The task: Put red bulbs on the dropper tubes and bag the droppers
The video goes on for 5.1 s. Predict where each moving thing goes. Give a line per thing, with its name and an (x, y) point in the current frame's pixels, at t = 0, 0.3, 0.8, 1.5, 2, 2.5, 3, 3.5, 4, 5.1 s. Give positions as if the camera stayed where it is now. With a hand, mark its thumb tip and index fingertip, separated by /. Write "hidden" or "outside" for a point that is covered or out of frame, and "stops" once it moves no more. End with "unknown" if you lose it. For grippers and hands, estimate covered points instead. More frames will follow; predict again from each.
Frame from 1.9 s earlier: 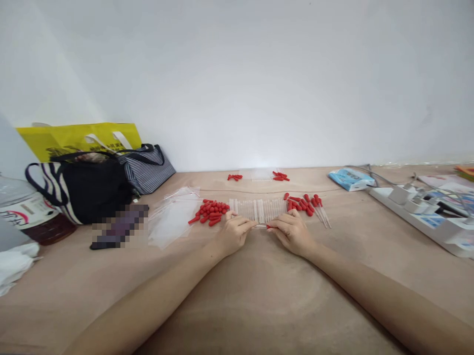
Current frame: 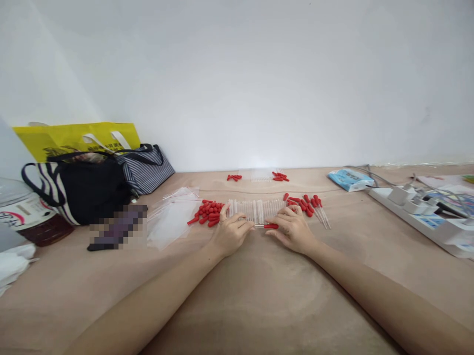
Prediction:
red rubber bulb: (271, 226) (271, 225) (285, 191) (318, 198) hidden hidden hidden hidden hidden hidden
clear dropper tube: (256, 226) (257, 225) (277, 214) (326, 215) hidden hidden hidden hidden hidden hidden
red rubber bulb: hidden hidden hidden hidden (308, 209) (281, 230) (279, 225) (271, 224) stops
clear dropper tube: hidden hidden hidden hidden hidden hidden (252, 211) (256, 224) stops
left hand: (253, 226)/(256, 228) (253, 226)/(256, 227) (254, 228)/(258, 220) (254, 226)/(254, 230) (247, 223)/(247, 222) (256, 207)/(249, 208) (252, 207)/(250, 207) (246, 223)/(255, 224) (244, 227)/(257, 226) (254, 229)/(257, 228)
right hand: (267, 232)/(265, 226) (268, 231)/(266, 222) (280, 198)/(278, 193) (307, 199)/(315, 203) (307, 212)/(317, 220) (278, 235)/(286, 232) (276, 226)/(280, 226) (270, 227)/(264, 225) (269, 230)/(268, 231) (268, 232)/(269, 229)

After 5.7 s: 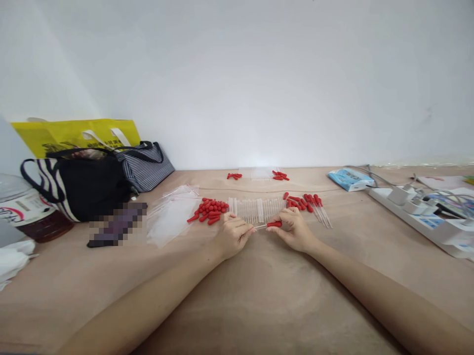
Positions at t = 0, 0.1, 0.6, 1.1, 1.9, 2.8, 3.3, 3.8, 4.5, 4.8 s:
red rubber bulb: (275, 224) (275, 216) (314, 186) (315, 197) hidden hidden hidden hidden hidden hidden
clear dropper tube: (258, 227) (260, 223) (317, 207) (323, 215) hidden hidden hidden hidden hidden hidden
red rubber bulb: hidden hidden hidden hidden (284, 209) (270, 231) (271, 223) (270, 226) (269, 234) (272, 227)
clear dropper tube: hidden hidden hidden hidden hidden (243, 208) (256, 224) (256, 226) (256, 232) (259, 227)
left hand: (254, 227)/(254, 232) (254, 225)/(254, 233) (257, 229)/(258, 225) (254, 229)/(256, 229) (238, 213)/(232, 212) (244, 201)/(242, 201) (251, 223)/(255, 225) (253, 225)/(258, 226) (254, 230)/(261, 233) (256, 228)/(259, 225)
right hand: (268, 228)/(271, 227) (268, 225)/(269, 221) (309, 193)/(308, 191) (310, 201)/(314, 203) (293, 213)/(293, 214) (271, 233)/(271, 233) (273, 225)/(264, 225) (268, 230)/(264, 231) (264, 235)/(262, 234) (267, 230)/(266, 228)

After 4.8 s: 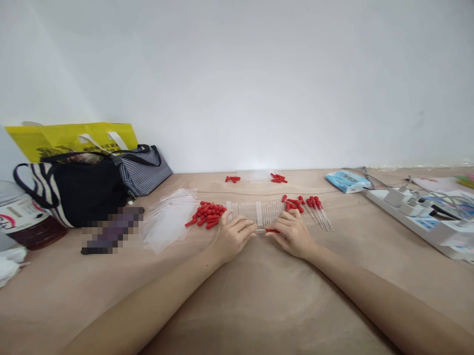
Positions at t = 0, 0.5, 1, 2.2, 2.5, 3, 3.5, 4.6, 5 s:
red rubber bulb: (271, 231) (272, 235) (270, 234) (309, 194) (312, 200) hidden hidden hidden hidden
clear dropper tube: (258, 231) (257, 235) (257, 234) (316, 213) (319, 216) hidden hidden hidden hidden
red rubber bulb: hidden hidden hidden hidden hidden (299, 201) (277, 228) (273, 226) (270, 228)
clear dropper tube: hidden hidden hidden hidden hidden hidden (247, 212) (255, 227) (256, 228)
left hand: (255, 232)/(258, 229) (253, 233)/(256, 237) (253, 234)/(255, 237) (253, 232)/(255, 226) (251, 232)/(252, 231) (251, 232)/(252, 231) (254, 212)/(249, 213) (248, 225)/(252, 228) (250, 228)/(254, 229)
right hand: (267, 234)/(265, 232) (267, 238)/(265, 236) (267, 237)/(265, 236) (308, 199)/(313, 199) (306, 203)/(311, 208) (302, 204)/(295, 203) (282, 235)/(276, 230) (271, 228)/(268, 226) (266, 232)/(265, 232)

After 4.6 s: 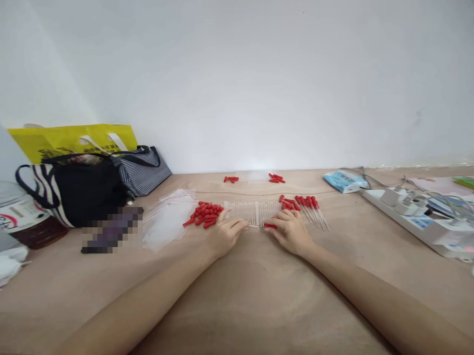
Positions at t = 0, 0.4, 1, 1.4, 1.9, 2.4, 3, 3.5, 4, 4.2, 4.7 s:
red rubber bulb: (270, 226) (267, 228) (266, 232) (265, 233) (262, 235) (265, 228) (263, 232) (264, 223) (276, 192) (304, 195) hidden
clear dropper tube: (252, 227) (253, 228) (254, 230) (253, 232) (251, 233) (251, 229) (251, 233) (249, 228) (281, 218) (312, 212) hidden
left hand: (245, 225)/(249, 227) (247, 228)/(251, 229) (243, 228)/(253, 230) (246, 231)/(254, 233) (249, 233)/(255, 234) (251, 231)/(254, 232) (250, 232)/(250, 236) (249, 229)/(250, 231) (251, 230)/(255, 226) (251, 230)/(253, 227) (246, 228)/(248, 227)
right hand: (268, 228)/(265, 226) (262, 232)/(262, 232) (262, 234)/(260, 233) (263, 235)/(261, 236) (260, 237)/(258, 237) (260, 233)/(259, 230) (260, 233)/(257, 233) (263, 234)/(264, 218) (274, 202)/(273, 200) (299, 198)/(302, 197) (299, 203)/(303, 206)

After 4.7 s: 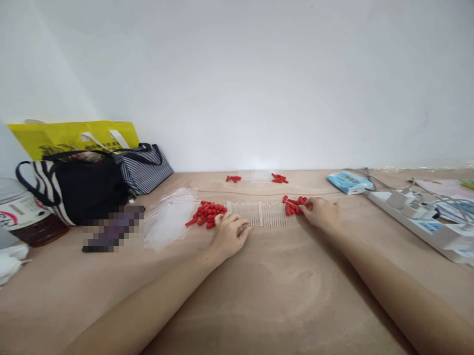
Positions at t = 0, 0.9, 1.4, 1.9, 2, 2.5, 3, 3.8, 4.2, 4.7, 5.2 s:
red rubber bulb: hidden (290, 210) (272, 230) (276, 227) (276, 227) (276, 228) (268, 229) (269, 238) (267, 239) (270, 235) (272, 230)
clear dropper tube: (261, 214) (261, 212) (259, 204) (254, 231) (253, 229) (252, 229) (253, 229) (256, 236) stops
left hand: (249, 229)/(251, 228) (263, 209)/(256, 212) (256, 205)/(253, 210) (247, 232)/(253, 233) (247, 231)/(252, 232) (247, 230)/(252, 231) (246, 229)/(253, 229) (248, 235)/(258, 236) (250, 238)/(261, 240) (251, 234)/(252, 237) (253, 233)/(253, 238)
right hand: (303, 204)/(306, 207) (293, 210)/(295, 214) (275, 233)/(278, 234) (274, 230)/(278, 230) (275, 228)/(278, 230) (274, 227)/(276, 229) (267, 233)/(260, 229) (265, 240)/(264, 239) (263, 242)/(260, 241) (267, 240)/(266, 235) (266, 236)/(265, 227)

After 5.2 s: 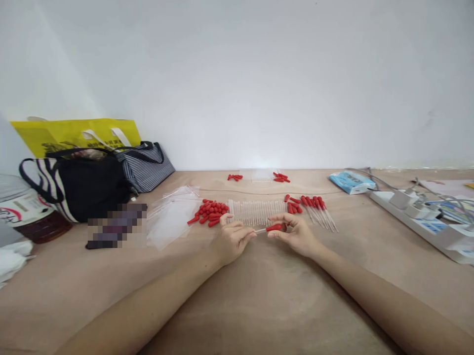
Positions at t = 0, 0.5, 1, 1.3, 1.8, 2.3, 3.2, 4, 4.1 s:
red rubber bulb: (274, 228) (312, 187) (312, 198) hidden hidden hidden hidden hidden hidden
clear dropper tube: (258, 232) (315, 206) (320, 215) hidden hidden hidden hidden hidden hidden
red rubber bulb: hidden hidden (294, 201) (293, 200) (278, 212) (267, 231) (269, 226) (270, 232) (270, 232)
clear dropper tube: hidden (231, 206) (231, 206) (231, 206) (231, 207) (231, 206) (257, 228) (258, 231) (258, 232)
left hand: (254, 231)/(254, 236) (254, 232)/(256, 226) (252, 232)/(253, 232) (242, 224)/(236, 220) (233, 208)/(226, 210) (235, 203)/(226, 203) (253, 228)/(254, 230) (254, 231)/(259, 231) (254, 232)/(259, 233)
right hand: (268, 234)/(267, 225) (305, 191)/(306, 194) (304, 198)/(308, 199) (294, 204)/(294, 204) (283, 215)/(281, 214) (271, 236)/(269, 234) (272, 229)/(264, 224) (267, 233)/(267, 235) (267, 233)/(266, 235)

